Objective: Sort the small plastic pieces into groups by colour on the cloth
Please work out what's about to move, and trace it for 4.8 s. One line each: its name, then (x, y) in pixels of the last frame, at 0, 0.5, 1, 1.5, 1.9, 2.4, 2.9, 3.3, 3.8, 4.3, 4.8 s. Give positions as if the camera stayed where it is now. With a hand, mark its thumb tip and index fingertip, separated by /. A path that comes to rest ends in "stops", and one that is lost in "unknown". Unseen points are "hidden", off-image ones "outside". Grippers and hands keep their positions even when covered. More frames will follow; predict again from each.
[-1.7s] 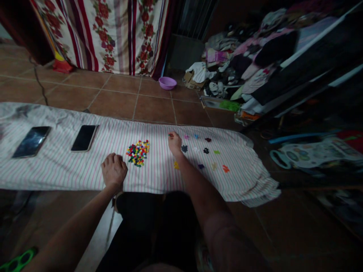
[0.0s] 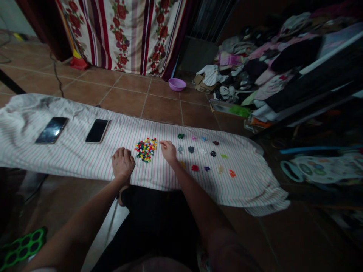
small orange plastic piece: hidden hidden (152, 151) (152, 150) (155, 150) (160, 151) (194, 160) (222, 167) (232, 174) hidden hidden
left hand: (130, 156)/(130, 153) (130, 157)/(129, 153) (130, 156)/(129, 153) (130, 157)/(129, 153) (131, 157)/(128, 153) (130, 157)/(128, 153) (131, 157)/(128, 154) (130, 157)/(128, 153) (131, 157)/(128, 154) (130, 157)/(129, 154) (139, 164)/(133, 152)
right hand: (164, 145)/(159, 143) (156, 154)/(152, 150) (153, 154)/(149, 150) (154, 153)/(153, 152) (155, 152)/(156, 150) (160, 151)/(160, 150) unknown

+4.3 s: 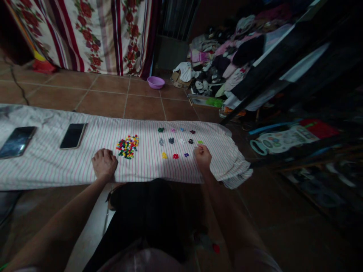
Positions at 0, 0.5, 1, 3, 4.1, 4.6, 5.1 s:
small dark grey plastic piece: hidden hidden hidden (148, 143) (171, 139) stops
left hand: (112, 156)/(110, 153) (122, 161)/(114, 151) (125, 157)/(119, 148) (120, 155)/(120, 150) stops

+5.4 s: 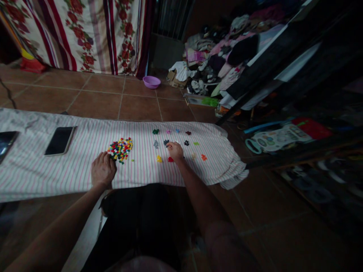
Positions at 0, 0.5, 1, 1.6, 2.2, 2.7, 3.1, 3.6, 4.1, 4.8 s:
small dark grey plastic piece: hidden hidden hidden hidden hidden hidden hidden (120, 154) (133, 150) (170, 144)
right hand: (171, 147)/(167, 146) (175, 145)/(171, 143) (146, 154)/(143, 152) (125, 158)/(122, 156) (126, 156)/(121, 155) (123, 156)/(121, 155) (123, 156)/(120, 154) (121, 155)/(120, 154) (133, 152)/(132, 150) (171, 146)/(170, 144)

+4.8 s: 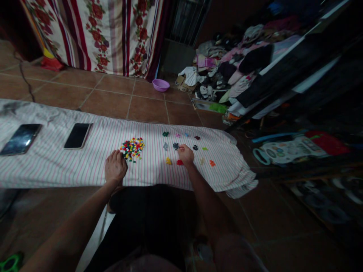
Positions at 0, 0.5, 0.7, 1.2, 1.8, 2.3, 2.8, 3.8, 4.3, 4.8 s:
small light grey plastic piece: hidden hidden hidden hidden hidden hidden (133, 150) (150, 150) (169, 145) (167, 145)
right hand: (181, 150)/(179, 147) (183, 151)/(179, 148) (183, 151)/(179, 148) (163, 148)/(159, 146) (129, 154)/(126, 153) (130, 153)/(129, 152) (132, 152)/(132, 152) (151, 153)/(149, 150) (170, 149)/(167, 146) (169, 147)/(165, 146)

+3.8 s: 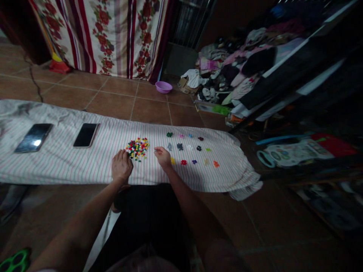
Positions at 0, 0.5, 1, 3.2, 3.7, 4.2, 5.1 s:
small light grey plastic piece: (155, 150) (173, 146) (172, 145) hidden hidden hidden hidden
right hand: (155, 153)/(154, 150) (174, 149)/(171, 146) (173, 148)/(169, 146) (152, 161)/(148, 158) (156, 159)/(154, 158) stops

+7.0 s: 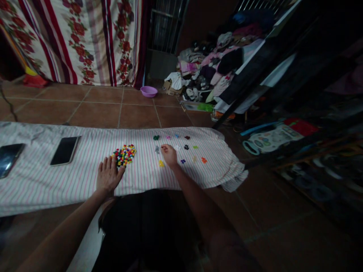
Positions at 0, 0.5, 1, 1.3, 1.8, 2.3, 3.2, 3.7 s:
small dark brown plastic piece: (162, 147) (190, 139) hidden hidden hidden hidden hidden hidden
right hand: (162, 149)/(161, 147) (192, 141)/(190, 140) unknown

